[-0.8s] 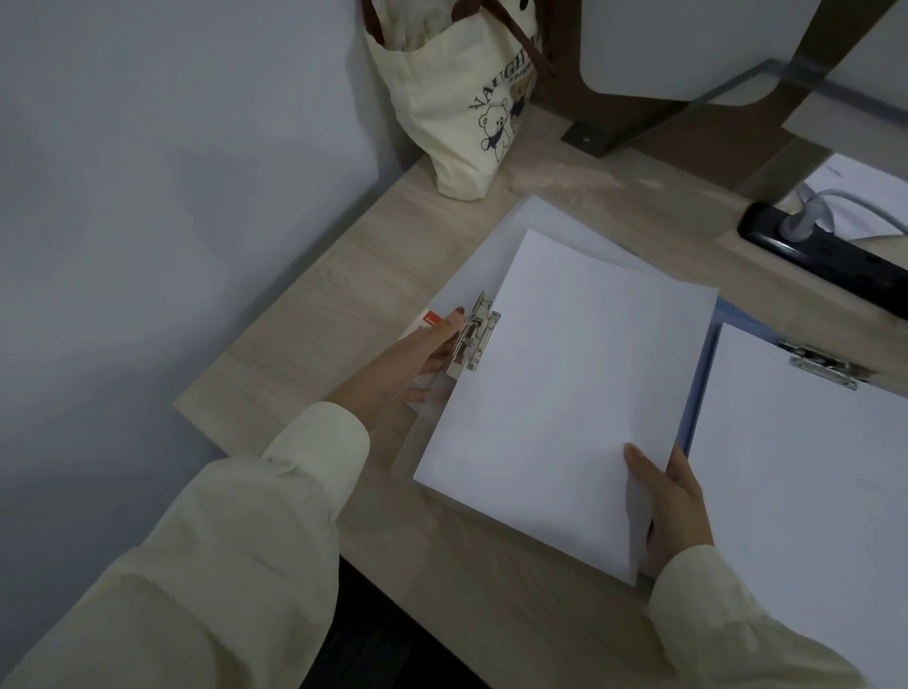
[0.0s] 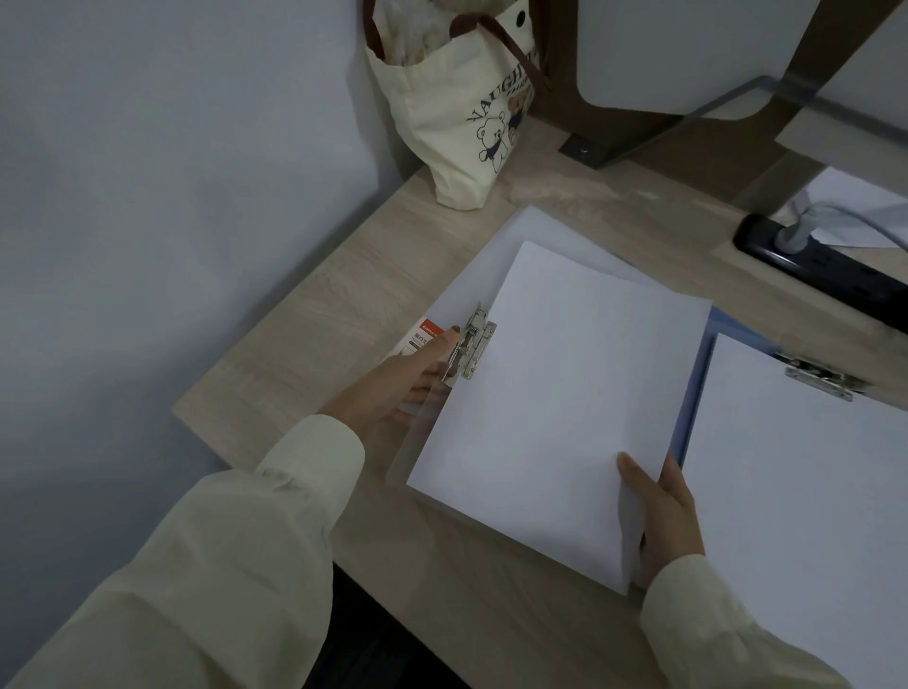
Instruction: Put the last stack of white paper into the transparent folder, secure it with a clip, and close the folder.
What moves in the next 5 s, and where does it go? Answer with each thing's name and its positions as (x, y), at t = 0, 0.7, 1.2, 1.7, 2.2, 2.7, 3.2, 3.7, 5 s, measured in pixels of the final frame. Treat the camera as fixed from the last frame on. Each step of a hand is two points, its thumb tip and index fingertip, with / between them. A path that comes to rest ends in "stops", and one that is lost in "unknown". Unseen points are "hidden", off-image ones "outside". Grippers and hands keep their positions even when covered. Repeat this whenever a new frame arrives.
transparent folder with metal clips: (660, 457) (660, 456) (678, 455) (902, 489) (808, 530) (777, 466) (537, 357) (541, 352) hidden
blue folder: (698, 376) (698, 376) (698, 376) (698, 376) (698, 376) (698, 376) (698, 376) (719, 478) (552, 356)
left hand: (456, 329)/(460, 365) (454, 372)/(459, 370) (468, 368)/(466, 373) outside/(882, 445) (725, 542)/(661, 486) (700, 462)/(671, 459) (463, 333)/(440, 320) (523, 379)/(519, 289) (435, 323)/(429, 305)
right hand: (615, 457)/(624, 430) (615, 453)/(626, 430) (607, 458)/(663, 431) outside/(847, 427) outside (848, 561)/(855, 570) (586, 435)/(605, 445) (824, 535)/(837, 539) (625, 428)/(625, 405)

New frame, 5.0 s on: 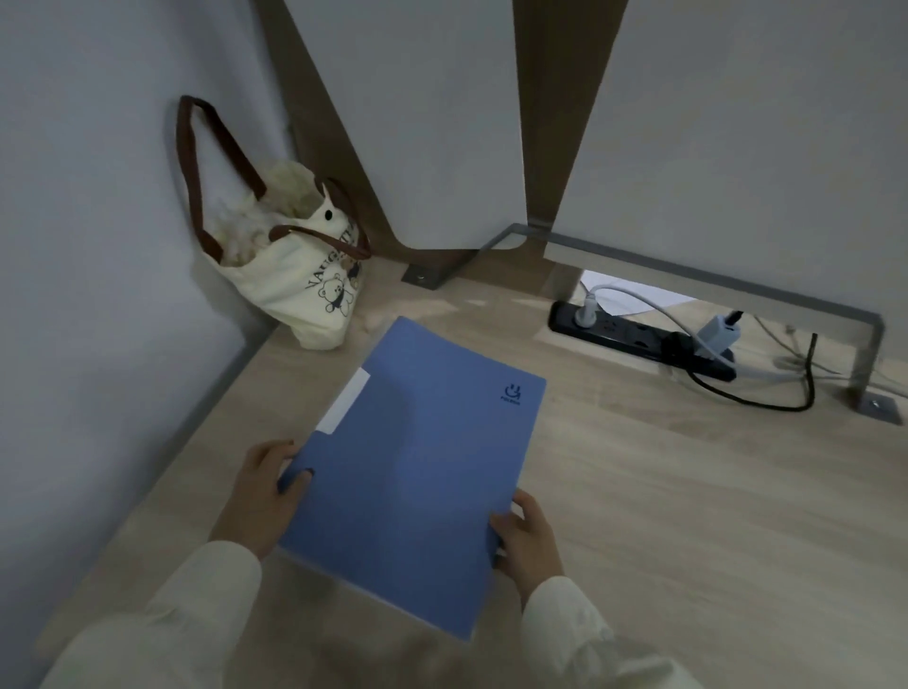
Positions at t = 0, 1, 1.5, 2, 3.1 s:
blue folder: (418, 469) (421, 408) (428, 370) stops
left hand: (308, 470)/(302, 452) (341, 498)/(326, 393) (355, 459)/(350, 353) (349, 372)/(350, 351) (347, 371)/(352, 339)
right hand: (489, 516)/(485, 495) (422, 534)/(483, 446) (435, 483)/(491, 404) (473, 424)/(495, 401) (437, 463)/(506, 402)

